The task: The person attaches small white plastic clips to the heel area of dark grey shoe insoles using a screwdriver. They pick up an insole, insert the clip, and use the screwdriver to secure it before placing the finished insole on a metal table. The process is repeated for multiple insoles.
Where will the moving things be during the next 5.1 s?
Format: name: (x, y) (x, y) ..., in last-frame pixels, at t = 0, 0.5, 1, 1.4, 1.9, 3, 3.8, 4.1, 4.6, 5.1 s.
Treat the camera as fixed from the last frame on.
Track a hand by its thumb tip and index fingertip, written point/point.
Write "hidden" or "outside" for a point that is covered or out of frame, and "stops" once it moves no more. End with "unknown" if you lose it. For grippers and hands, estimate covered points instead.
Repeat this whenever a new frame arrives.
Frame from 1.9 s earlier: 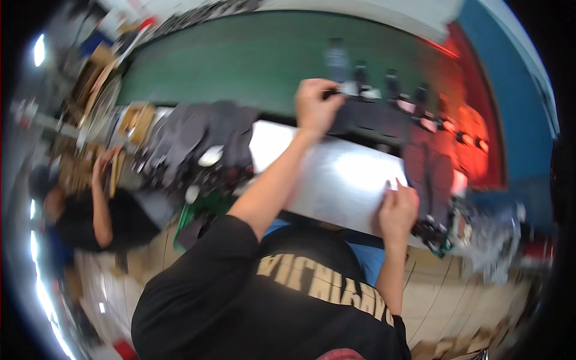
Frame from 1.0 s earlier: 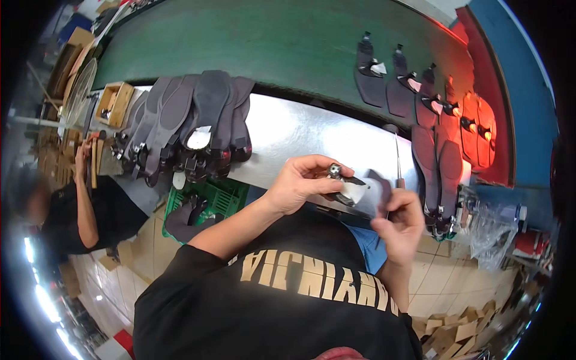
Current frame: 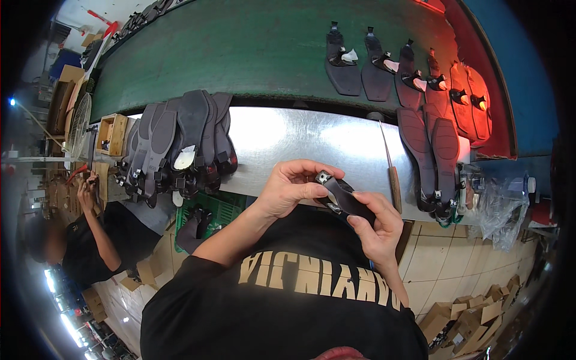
dark grey shoe sole: (355, 203) (356, 205) (360, 215) (364, 218) (358, 208) (357, 204) (357, 217) (353, 211) (319, 141) (349, 145)
black heel with white patch: (328, 189) (327, 189) (328, 196) (331, 205) (336, 190) (332, 188) (323, 207) (314, 204) (284, 176) (307, 183)
wooden-handled screwdriver: (392, 167) (392, 167) (392, 167) (392, 167) (392, 167) (392, 167) (392, 167) (392, 167) (391, 173) (330, 200)
left hand: (322, 194)/(329, 173) (321, 197)/(330, 173) (314, 202)/(330, 181) (312, 205)/(332, 192) (320, 191)/(338, 172) (322, 179)/(338, 164) (329, 201)/(335, 198) (327, 200)/(325, 199) (282, 160)/(296, 158) (312, 155)/(322, 162)
right hand: (352, 218)/(356, 195) (355, 215)/(356, 189) (349, 219)/(353, 193) (345, 218)/(349, 195) (347, 208)/(346, 198) (339, 216)/(344, 205) (343, 210)/(351, 206) (336, 211)/(344, 208) (387, 177)/(393, 159) (333, 206)/(337, 175)

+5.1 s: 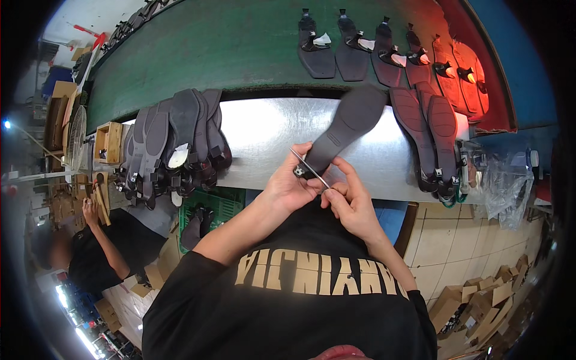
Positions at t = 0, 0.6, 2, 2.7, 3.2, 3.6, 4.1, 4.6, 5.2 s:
dark grey shoe sole: (343, 129) (349, 143) (307, 97) (347, 95) (373, 131) (370, 129) (427, 103) (437, 129) (434, 129)
black heel with white patch: (303, 171) (302, 166) (301, 173) (305, 167) (300, 169) (304, 170) (389, 165) (440, 176) (439, 171)
wooden-handled screwdriver: (328, 186) (330, 185) (324, 184) (335, 179) (328, 188) (329, 191) (445, 138) (457, 137) (454, 128)
left hand: (306, 142)/(317, 149) (291, 136)/(313, 150) (276, 117)/(296, 145) (258, 110)/(307, 134) (265, 113)/(307, 145) (281, 118)/(313, 139) (367, 109)/(397, 138) (422, 126)/(418, 146) (441, 122)/(438, 128)
right hand: (331, 192)/(332, 161) (335, 191)/(332, 165) (326, 190)/(327, 189) (334, 183)/(335, 185) (329, 194)/(333, 196) (328, 199)/(333, 201) (425, 139)/(439, 110) (443, 136)/(455, 134) (438, 128)/(443, 123)

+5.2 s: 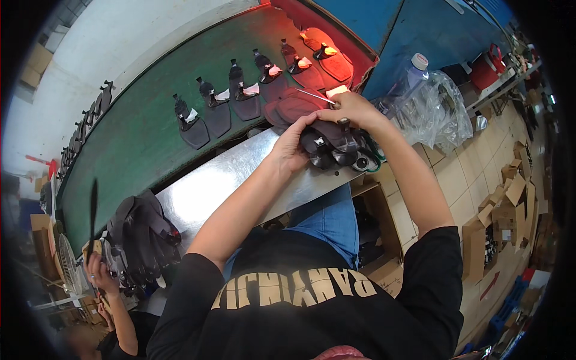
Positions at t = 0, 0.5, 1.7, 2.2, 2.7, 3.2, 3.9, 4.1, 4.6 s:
dark grey shoe sole: (315, 119) (340, 147) hidden hidden hidden hidden hidden hidden hidden
wooden-handled screwdriver: (335, 104) hidden hidden hidden (312, 134) (297, 146) stops
stack of heeled soles: (313, 126) (330, 120) (368, 231) hidden hidden hidden hidden hidden hidden
dark grey shoe sole: (190, 126) (190, 126) (190, 126) (185, 131) (194, 132) (264, 194) (263, 208) (263, 209) (261, 213)
black heel with white patch: (187, 118) (187, 118) (187, 118) (180, 123) (178, 126) (240, 198) (233, 218) (231, 212) (231, 217)
left hand: (311, 111)/(319, 115) (355, 170)/(354, 154) (265, 191)/(265, 166) (184, 123)/(174, 121) (180, 129)/(172, 124) (239, 204)/(236, 192) (220, 214)/(226, 204) (224, 217)/(228, 202) (230, 223)/(226, 205)
right hand: (316, 116)/(327, 107) (353, 142)/(347, 108) (390, 224)/(391, 229) (384, 167)/(383, 151) (315, 145)/(309, 132) (269, 166)/(262, 158) (266, 225)/(260, 201) (265, 224)/(254, 196) (267, 225)/(255, 206)

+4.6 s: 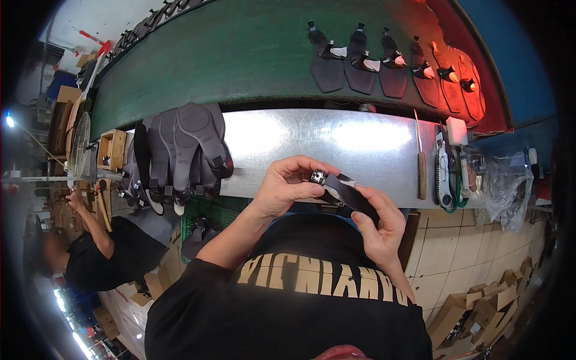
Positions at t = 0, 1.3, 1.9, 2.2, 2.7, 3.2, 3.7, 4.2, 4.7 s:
dark grey shoe sole: (356, 198) (364, 210) (373, 214) (364, 204) (365, 206) (358, 210) (362, 203) (363, 208) (361, 210)
black heel with white patch: (325, 186) (334, 192) (345, 202) (344, 188) (345, 190) (341, 191) (343, 184) (333, 202) (329, 204)
left hand: (319, 192)/(324, 170) (316, 204)/(329, 182) (312, 205)/(335, 194) (320, 192)/(339, 175) (324, 198)/(340, 176) (323, 196)/(339, 179) (328, 190)/(342, 172) (325, 197)/(337, 193) (331, 201)/(332, 200)
right hand: (356, 214)/(359, 189) (351, 217)/(350, 192) (349, 218)/(350, 191) (350, 210)/(352, 191) (347, 210)/(346, 202) (338, 220)/(342, 206) (340, 212)/(346, 204) (352, 210)/(358, 195) (346, 210)/(350, 199)

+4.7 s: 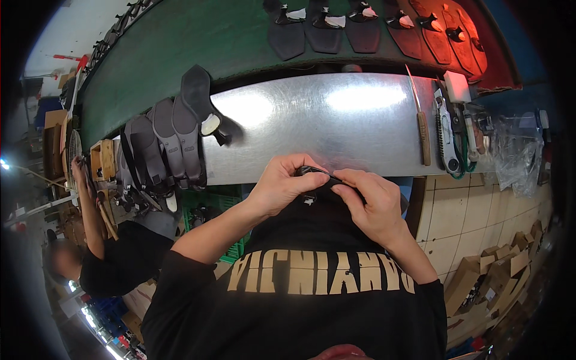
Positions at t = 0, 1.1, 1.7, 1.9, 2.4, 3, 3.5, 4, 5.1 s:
wooden-handled screwdriver: (420, 113) (403, 140) (346, 165) (344, 170) (342, 170) (314, 190) (330, 150) (323, 171) (339, 160)
dark grey shoe sole: (351, 189) (327, 121) (364, 117) (364, 135) (353, 149) (358, 125) (305, 78) (287, 85) (276, 93)
black heel with white patch: (311, 187) (293, 162) (310, 172) (300, 164) (292, 159) (283, 146) (305, 162) (302, 164) (340, 139)
left hand: (322, 177)/(323, 176) (288, 142)/(304, 140) (309, 137)/(319, 144) (288, 127)/(311, 140) (252, 122)/(302, 146) (247, 108)/(290, 128) (273, 107)/(305, 119) (263, 106)/(302, 126) (328, 149)/(308, 98)
right hand: (339, 186)/(342, 174) (395, 139)/(391, 127) (344, 174)/(339, 155) (341, 178)/(333, 159) (339, 173)/(323, 163) (325, 189)/(319, 183) (339, 163)/(328, 144) (323, 179)/(328, 180) (342, 159)/(332, 128)

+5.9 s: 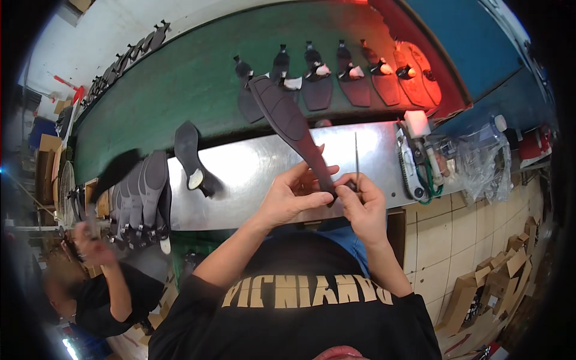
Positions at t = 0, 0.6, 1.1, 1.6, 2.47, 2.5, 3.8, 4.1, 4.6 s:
wooden-handled screwdriver: (357, 176) (444, 166) (361, 150) (350, 145) (346, 148) (346, 148) (351, 158) stops
dark grey shoe sole: (295, 133) (405, 136) (400, 134) stops
black heel with white patch: (340, 191) (435, 175) stops
dark grey shoe sole: (248, 95) (248, 95) (248, 95) (248, 95) (243, 91) (238, 89) (304, 221) stops
black heel with white patch: (256, 82) (256, 82) (256, 82) (256, 82) (238, 83) (232, 81) (274, 211) stops
dark grey sole with white heel pad: (189, 157) (188, 158) (158, 179) (164, 177) (168, 181) stops
left hand: (324, 198)/(319, 153) (214, 135)/(210, 127) (169, 166)/(159, 160) (192, 167)/(173, 159) (249, 88)/(244, 81) (244, 84)/(239, 79) (279, 216)/(280, 196) (280, 217)/(281, 198) (279, 221)/(281, 202)
right hand: (343, 187)/(340, 183) (430, 175)/(442, 157) (362, 158)/(359, 140) (357, 156)/(353, 144) (351, 160)/(344, 150) (351, 160)/(345, 150) (313, 234)/(309, 208) stops

